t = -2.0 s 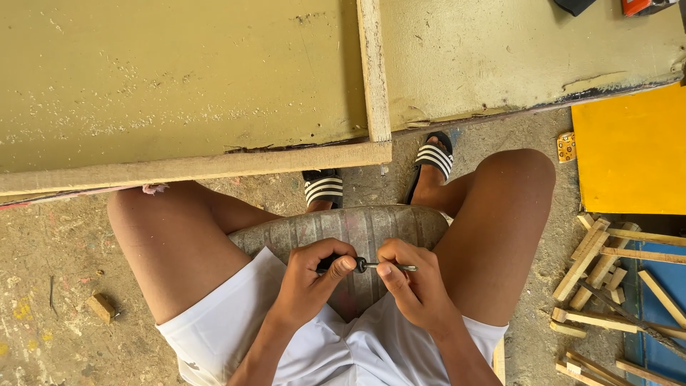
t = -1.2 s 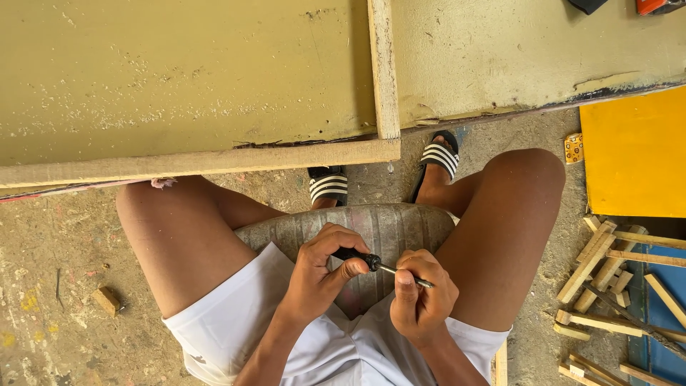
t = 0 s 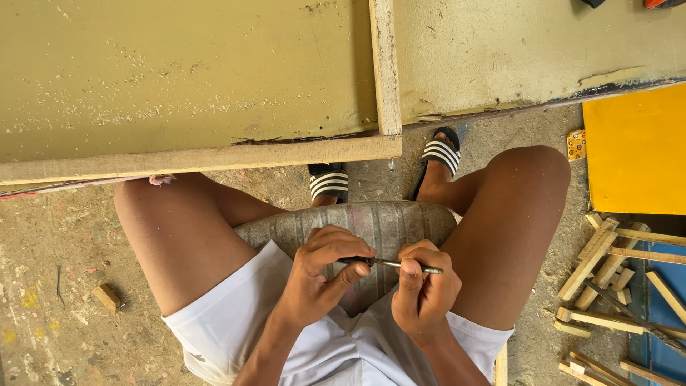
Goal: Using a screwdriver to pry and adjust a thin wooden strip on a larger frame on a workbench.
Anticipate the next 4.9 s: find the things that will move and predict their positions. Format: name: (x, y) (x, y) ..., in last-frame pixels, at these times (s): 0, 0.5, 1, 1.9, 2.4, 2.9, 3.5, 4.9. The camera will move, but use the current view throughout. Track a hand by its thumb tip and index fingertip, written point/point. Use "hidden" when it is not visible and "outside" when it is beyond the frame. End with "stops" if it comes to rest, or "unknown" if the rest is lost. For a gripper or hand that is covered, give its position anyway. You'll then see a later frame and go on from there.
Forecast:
black-handled screwdriver: (373, 261) (370, 259) (373, 258) (363, 259) (379, 234) (384, 233) (393, 231) (397, 229)
left hand: (368, 268)/(372, 256) (369, 263)/(370, 259) (369, 263)/(370, 262) (371, 272)/(360, 252) (390, 242)/(381, 223) (397, 241)/(383, 229) (413, 238)/(390, 228) (367, 113)/(360, 143)
right hand: (413, 262)/(408, 266) (404, 252)/(400, 258) (406, 248)/(403, 256) (387, 248)/(389, 259) (385, 260)/(392, 231) (393, 260)/(394, 232) (392, 266)/(392, 243) (400, 212)/(405, 250)

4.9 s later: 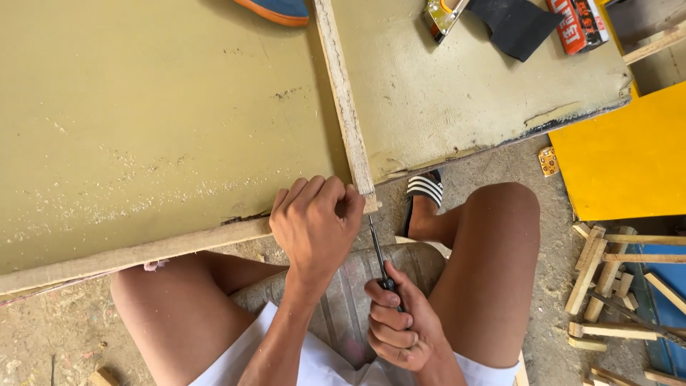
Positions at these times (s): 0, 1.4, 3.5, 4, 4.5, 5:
black-handled screwdriver: (386, 281) (376, 278) (397, 282) (386, 267) (381, 263) (375, 274)
left hand: (341, 186)/(338, 213) (334, 191)/(332, 213) (387, 258)/(387, 255) (371, 250)/(371, 244) (367, 238)/(369, 240) (361, 242)/(363, 243)

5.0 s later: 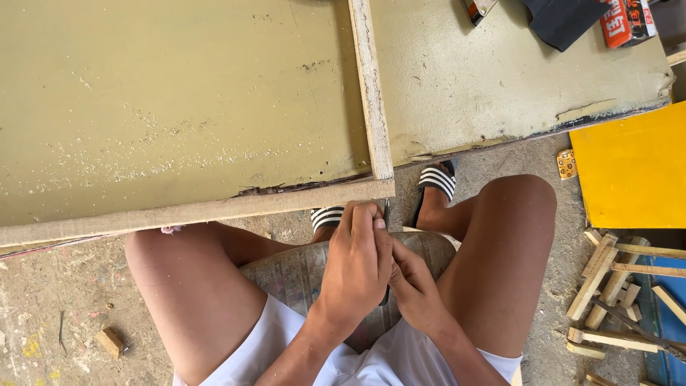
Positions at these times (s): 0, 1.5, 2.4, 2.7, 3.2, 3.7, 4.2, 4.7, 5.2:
black-handled screwdriver: (388, 257) (386, 271) (392, 269) (391, 267) (392, 267) (403, 268) (396, 275) stops
left hand: (376, 223)/(378, 225) (374, 263)/(369, 264) (378, 252)/(376, 258) (380, 249)/(383, 253) (377, 254)/(373, 263) (379, 250)/(383, 258) (366, 227)/(360, 227) (343, 198)/(351, 191) (360, 191)/(359, 192)
right hand: (384, 257)/(361, 248) (381, 276)/(387, 294) (393, 269)/(392, 293) (393, 264)/(389, 288) (384, 272)/(389, 289) (410, 262)/(396, 290) (391, 281)/(379, 268) (386, 277)/(377, 255) (383, 279)/(396, 257)

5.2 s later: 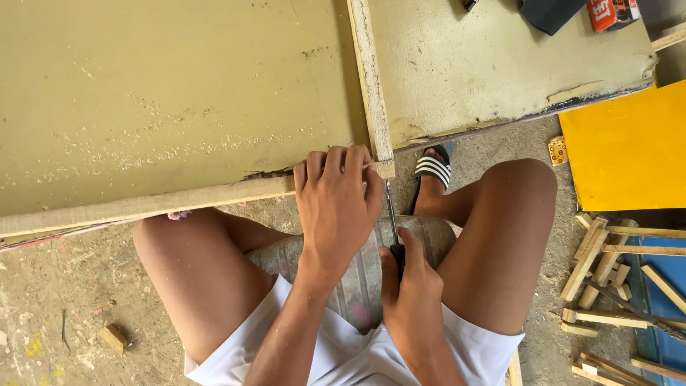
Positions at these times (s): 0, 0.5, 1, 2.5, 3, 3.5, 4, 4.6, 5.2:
left hand: (365, 170)/(364, 170) (364, 170)/(363, 169) (366, 169)/(365, 168) (370, 168)/(364, 156) (360, 165)/(360, 169) (361, 163)/(364, 168) (373, 166)/(368, 161) (360, 167)/(361, 171) (368, 164)/(369, 162)
right hand: (387, 256)/(399, 234) (398, 262)/(402, 239) (402, 260)/(405, 241) (390, 243)/(379, 275) (396, 226)/(404, 270) (398, 225)/(408, 269) (394, 235)/(394, 266) (398, 209)/(400, 251) (398, 210)/(401, 251)

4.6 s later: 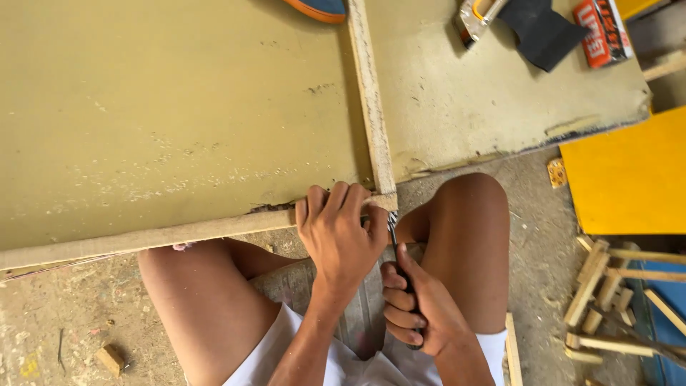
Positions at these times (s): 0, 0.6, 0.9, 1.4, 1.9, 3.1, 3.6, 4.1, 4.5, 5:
black-handled screwdriver: (400, 271) (398, 268) (404, 279) (398, 275) (400, 272) (397, 272) (400, 271) (400, 271) (398, 257) (394, 256)
frame of thin wooden strips: (385, 190) (390, 181) (390, 184) (390, 184) (390, 184) (382, 160) stops
left hand: (362, 203)/(363, 207) (370, 200)/(371, 198) (379, 237)/(382, 233) (396, 239)/(406, 242) (395, 236)/(403, 244) (391, 153)/(371, 163) (397, 146)/(368, 165) (394, 148)/(372, 164) (389, 150)/(371, 164) (389, 153)/(369, 167)
right hand: (399, 240)/(402, 282) (399, 241)/(403, 283) (410, 241)/(389, 261) (405, 270)/(390, 280) (400, 283)/(394, 317) (409, 260)/(399, 299) (409, 262)/(394, 287) (395, 271)/(404, 300) (399, 253)/(404, 289) (395, 241)/(394, 281)

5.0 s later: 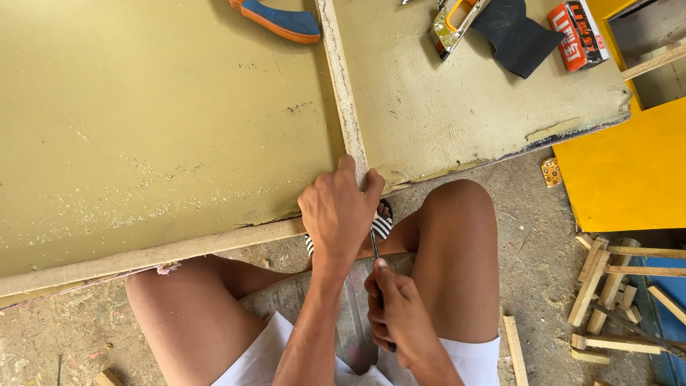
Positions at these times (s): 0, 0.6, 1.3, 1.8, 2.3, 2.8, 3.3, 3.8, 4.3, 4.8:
black-handled screwdriver: (378, 272) (382, 287) (372, 281) (383, 283) (378, 287) (382, 292) (374, 291) (388, 291) (382, 289) (380, 285)
frame of thin wooden strips: (362, 180) (361, 178) (368, 199) stops
left hand: (369, 170)/(351, 184) (368, 171)/(350, 187) (359, 271)/(355, 262) (386, 303)/(376, 308) (391, 322)/(373, 318) (400, 326)/(368, 333) (393, 304)/(383, 315) (394, 280)/(399, 304) (368, 271)/(390, 295) (374, 264)/(386, 294)
right hand: (380, 257)/(380, 298) (382, 260)/(380, 297) (374, 270)/(356, 271) (388, 270)/(375, 283) (382, 267)/(364, 288) (388, 269)/(374, 285) (408, 247)/(394, 259) (324, 109)/(351, 99) (341, 107)/(353, 99) (342, 108)/(355, 98)

